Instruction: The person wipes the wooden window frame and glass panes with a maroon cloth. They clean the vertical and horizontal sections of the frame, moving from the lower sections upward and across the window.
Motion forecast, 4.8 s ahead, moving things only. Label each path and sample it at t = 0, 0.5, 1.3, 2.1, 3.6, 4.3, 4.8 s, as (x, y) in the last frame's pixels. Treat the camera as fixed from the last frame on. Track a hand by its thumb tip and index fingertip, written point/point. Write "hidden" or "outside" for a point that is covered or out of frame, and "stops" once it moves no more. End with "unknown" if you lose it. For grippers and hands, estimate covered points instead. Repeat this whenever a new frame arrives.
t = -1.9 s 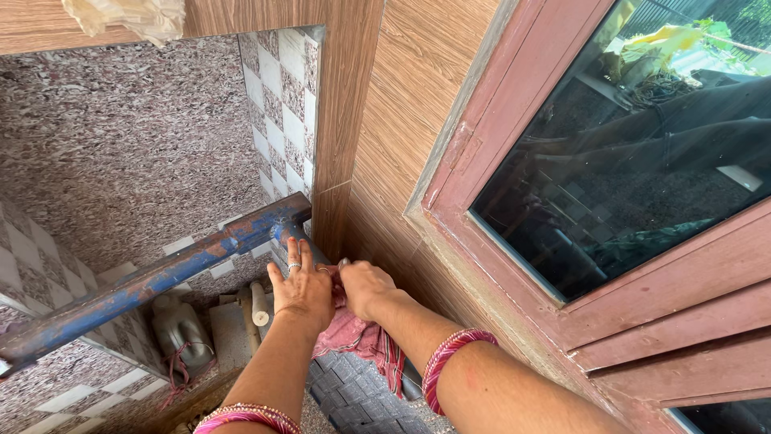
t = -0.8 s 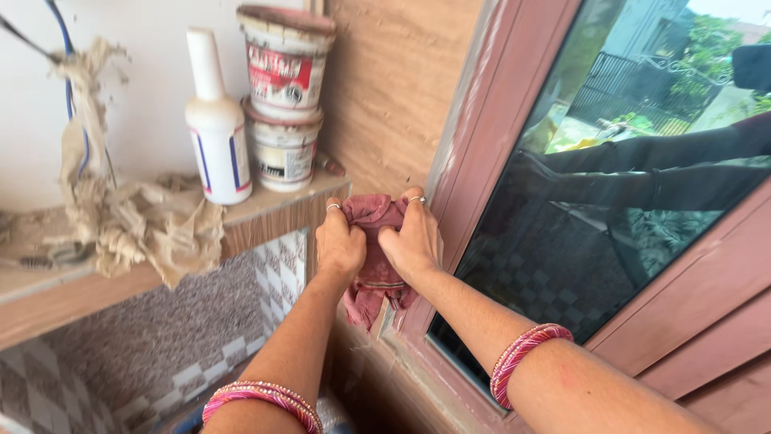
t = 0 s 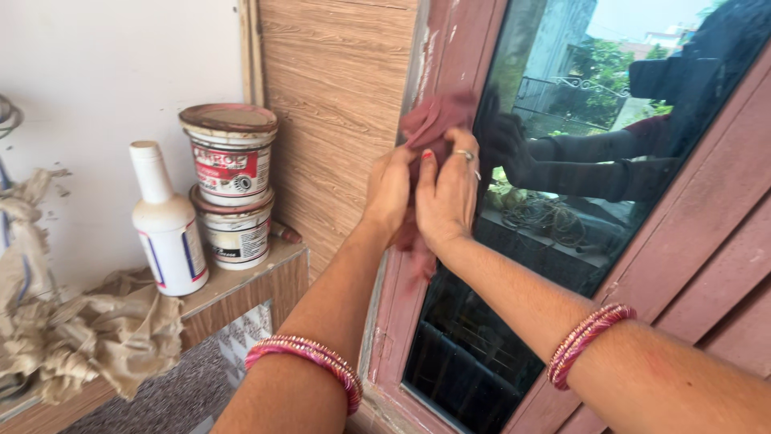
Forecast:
maroon cloth: (429, 169) (488, 106) (501, 91) (492, 85) (610, 65) outside outside
left hand: (407, 154)/(424, 154) (472, 89)/(466, 85) (466, 124)/(455, 52) (457, 97)/(438, 14) (572, 67)/outside (637, 16)/outside outside
right hand: (428, 152)/(451, 128) (467, 112)/(491, 42) (487, 81)/(484, 11) (470, 62)/outside (593, 59)/outside outside outside

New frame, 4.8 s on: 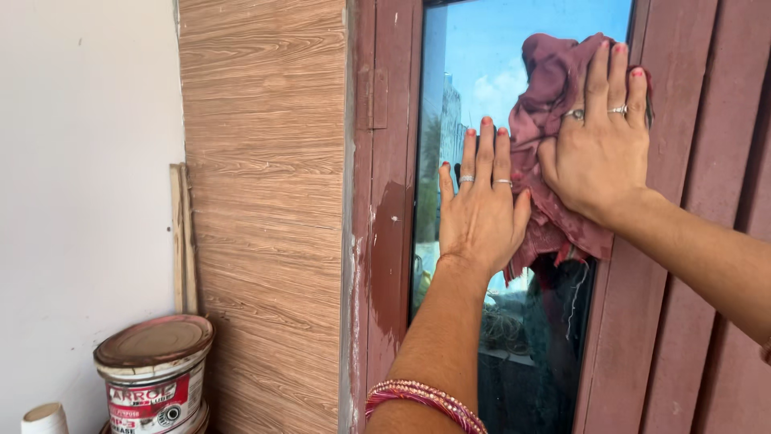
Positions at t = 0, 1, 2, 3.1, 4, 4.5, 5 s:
maroon cloth: (566, 151) (494, 96) hidden (410, 196) (414, 294) (434, 212) (488, 155)
left hand: (527, 194)/(499, 128) (454, 127)/(419, 66) (405, 116)/(368, 55) (390, 202)/(362, 136) (386, 307)/(368, 243) (407, 223)/(376, 160) (454, 209)/(418, 141)
right hand: (550, 141)/(591, 85) (486, 45)/outside unknown

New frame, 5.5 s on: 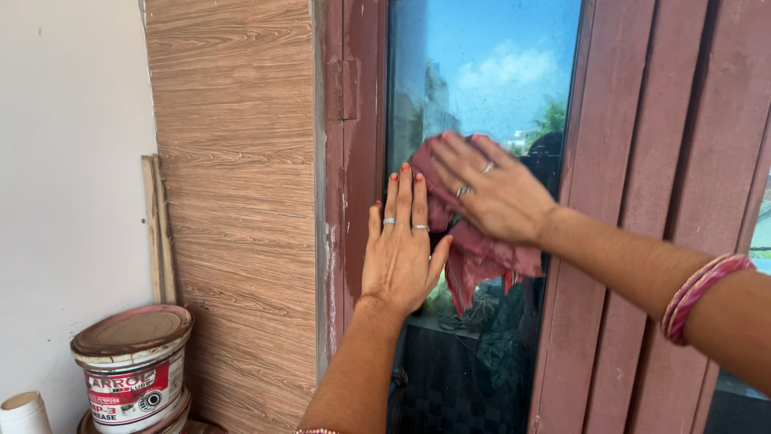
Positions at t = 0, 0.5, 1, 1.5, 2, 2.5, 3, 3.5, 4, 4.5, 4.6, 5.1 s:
maroon cloth: (472, 215) (488, 241) (506, 204) (513, 179) (514, 176) (520, 179) (515, 222) (516, 238) (519, 212) (520, 215) (519, 220) (510, 330)
left hand: (449, 236)/(414, 175) (467, 246)/(424, 190) (472, 247)/(430, 185) (484, 237)/(446, 178) (492, 224)/(457, 165) (504, 233)/(466, 174) (508, 255)/(479, 194) (505, 250)/(469, 192) (485, 240)/(449, 180) (482, 256)/(444, 195) (478, 255)/(441, 196) (454, 339)/(409, 287)
right hand: (445, 205)/(436, 155) (480, 227)/(462, 189) (497, 197)/(498, 154) (512, 178)/(513, 128) (529, 169)/(526, 131) (524, 171)/(509, 133) (512, 218)/(496, 172) (510, 244)/(501, 190) (520, 210)/(514, 163) (526, 208)/(508, 163) (518, 215)/(510, 166) (512, 320)/(477, 286)

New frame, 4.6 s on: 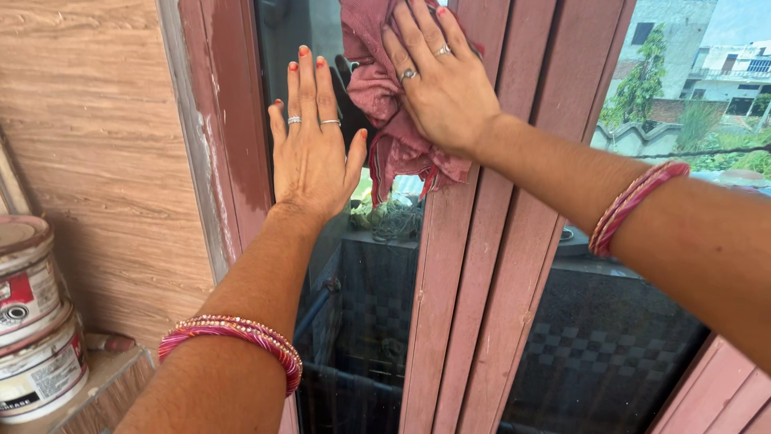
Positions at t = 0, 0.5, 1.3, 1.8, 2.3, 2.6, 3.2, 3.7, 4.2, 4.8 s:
maroon cloth: (404, 96) (397, 211) (387, 207) (378, 271) (348, 259) (368, 285) (380, 307) (353, 225) (324, 237) (312, 303)
left hand: (362, 135)/(314, 63) (345, 223)/(295, 173) (341, 251)/(286, 203) (357, 280)/(284, 233) (335, 285)/(269, 240) (345, 311)/(279, 256) (347, 307)/(282, 276) (332, 269)/(270, 242) (310, 293)/(251, 258) (300, 336)/(248, 296)
right hand: (402, 91)/(392, 31) (399, 201)/(365, 169) (395, 212)/(369, 171) (378, 266)/(335, 246) (347, 259)/(318, 229) (370, 286)/(336, 265) (391, 310)/(351, 286) (351, 223)/(335, 180) (328, 236)/(303, 204) (323, 305)/(290, 278)

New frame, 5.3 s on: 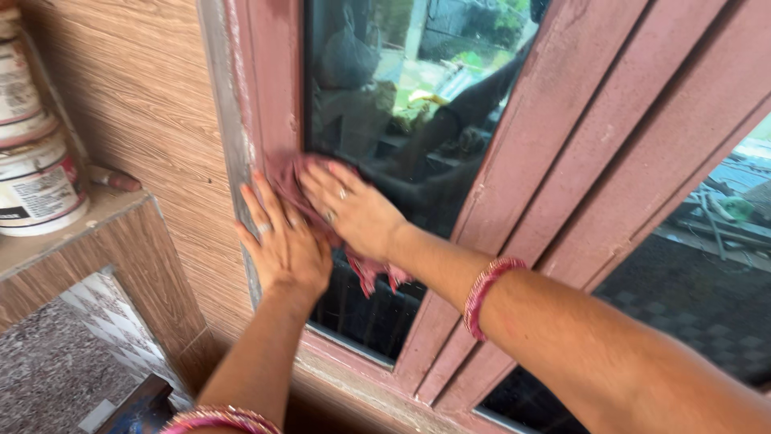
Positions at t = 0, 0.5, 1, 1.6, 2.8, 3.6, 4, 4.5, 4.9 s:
maroon cloth: (331, 211) (357, 213) (387, 224) (431, 144) outside outside outside outside outside
left hand: (324, 238)/(274, 188) (343, 223)/(290, 167) (351, 239)/(300, 178) (397, 162)/(348, 67) outside outside outside outside outside
right hand: (338, 225)/(307, 182) (357, 224)/(331, 184) (397, 223)/(358, 194) (444, 147)/(403, 98) outside outside outside outside outside

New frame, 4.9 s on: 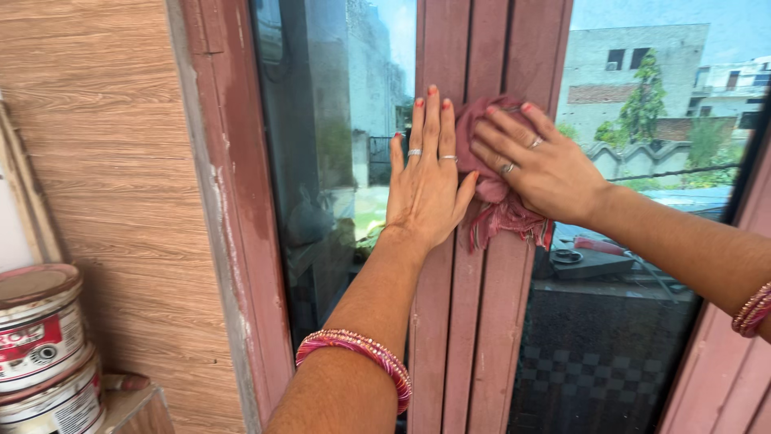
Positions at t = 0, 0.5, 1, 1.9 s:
maroon cloth: (504, 171) (514, 96) (529, 75) (546, 94)
left hand: (477, 173)/(441, 98) (493, 140)/(459, 62) (506, 109)/(475, 28) (515, 108)/(498, 32)
right hand: (514, 169)/(478, 136) (532, 106)/(517, 56) (541, 65)/(532, 36) (563, 89)/(570, 79)

